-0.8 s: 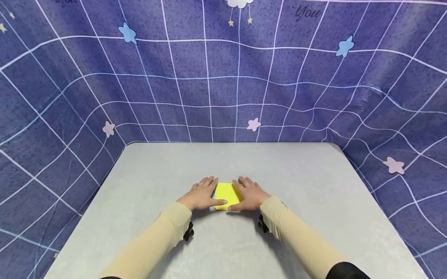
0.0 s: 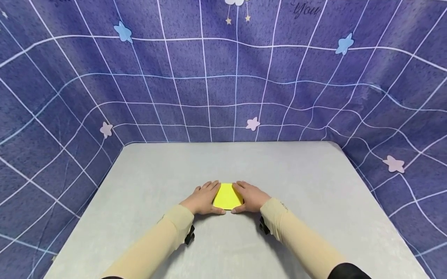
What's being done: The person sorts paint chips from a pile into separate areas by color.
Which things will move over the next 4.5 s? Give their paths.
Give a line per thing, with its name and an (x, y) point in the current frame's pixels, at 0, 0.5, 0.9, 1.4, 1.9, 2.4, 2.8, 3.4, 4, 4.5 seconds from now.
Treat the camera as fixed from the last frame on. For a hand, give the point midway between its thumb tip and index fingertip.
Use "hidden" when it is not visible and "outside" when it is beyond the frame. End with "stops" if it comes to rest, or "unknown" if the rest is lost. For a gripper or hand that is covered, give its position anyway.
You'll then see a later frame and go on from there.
yellow square paint chip: (228, 196) (228, 195) (230, 193) (231, 192) (237, 193) (247, 191) (258, 191) (270, 193) (273, 194) (273, 195)
left hand: (218, 197) (218, 195) (220, 193) (223, 192) (229, 192) (238, 190) (249, 190) (260, 192) (264, 193) (263, 195)
right hand: (228, 197) (228, 195) (229, 194) (229, 193) (236, 193) (248, 192) (259, 192) (271, 195) stops

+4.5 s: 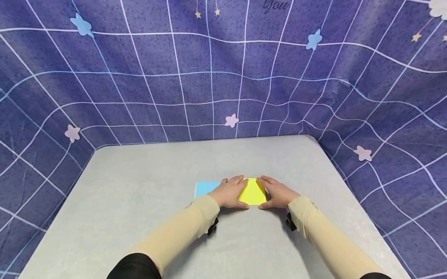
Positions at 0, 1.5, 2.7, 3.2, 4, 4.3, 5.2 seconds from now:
blue square paint chip: (207, 191) (207, 191) (175, 200) (176, 200) (178, 200) (181, 199) (170, 205)
left hand: (243, 192) (200, 192) (203, 197) (203, 196) (203, 194) (203, 194) (198, 194)
right hand: (253, 192) (211, 193) (205, 198) (205, 197) stops

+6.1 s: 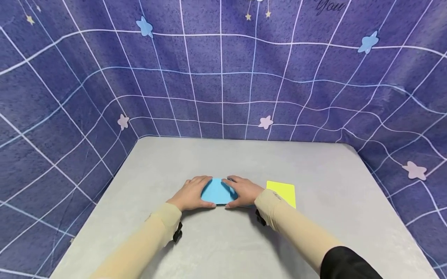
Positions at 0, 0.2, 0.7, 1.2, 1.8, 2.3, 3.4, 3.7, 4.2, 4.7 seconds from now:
blue square paint chip: (218, 191) (212, 191) (204, 191) (198, 192) (197, 193) (197, 193) (196, 188) stops
left hand: (210, 191) (205, 191) (198, 190) (193, 192) (190, 192) (190, 193) (227, 191) (230, 192) stops
right hand: (218, 193) (212, 192) (205, 192) (198, 194) (196, 195) (196, 196) (232, 192) stops

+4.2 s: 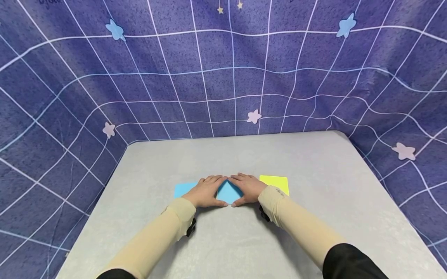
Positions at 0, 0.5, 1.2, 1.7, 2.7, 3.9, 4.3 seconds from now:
blue square paint chip: (230, 191) (229, 192) (229, 192) (228, 191) (216, 189) (186, 197) (185, 197)
left hand: (223, 190) (223, 190) (223, 191) (222, 189) (209, 188) (180, 196) (178, 197)
right hand: (225, 192) (225, 192) (225, 191) (224, 190) (216, 189) (187, 197) (185, 198)

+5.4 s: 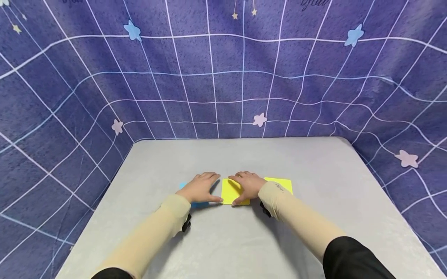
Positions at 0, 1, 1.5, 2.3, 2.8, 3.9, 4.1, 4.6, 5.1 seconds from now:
left hand: (216, 187) (229, 190) (229, 191) (228, 190) (229, 190) (229, 188) stops

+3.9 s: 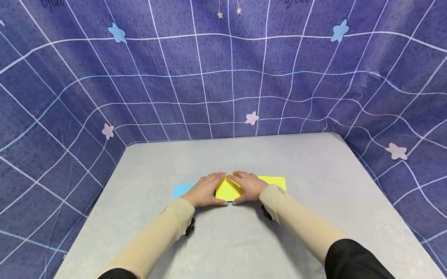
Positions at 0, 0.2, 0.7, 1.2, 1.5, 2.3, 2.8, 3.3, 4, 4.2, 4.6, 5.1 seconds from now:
yellow square paint chip: (229, 189) (229, 188) (229, 186) (229, 187) (230, 187) (241, 185) (251, 185) (264, 184) (274, 188) stops
left hand: (223, 188) (222, 187) (221, 185) (222, 186) (223, 186) (230, 185) (241, 184) (251, 184) (260, 187) (260, 188) (255, 187) (232, 188)
right hand: (225, 190) (225, 189) (224, 188) (224, 188) (225, 188) (235, 185) (245, 185) (254, 185) (263, 189) (264, 189) (263, 190) (240, 189)

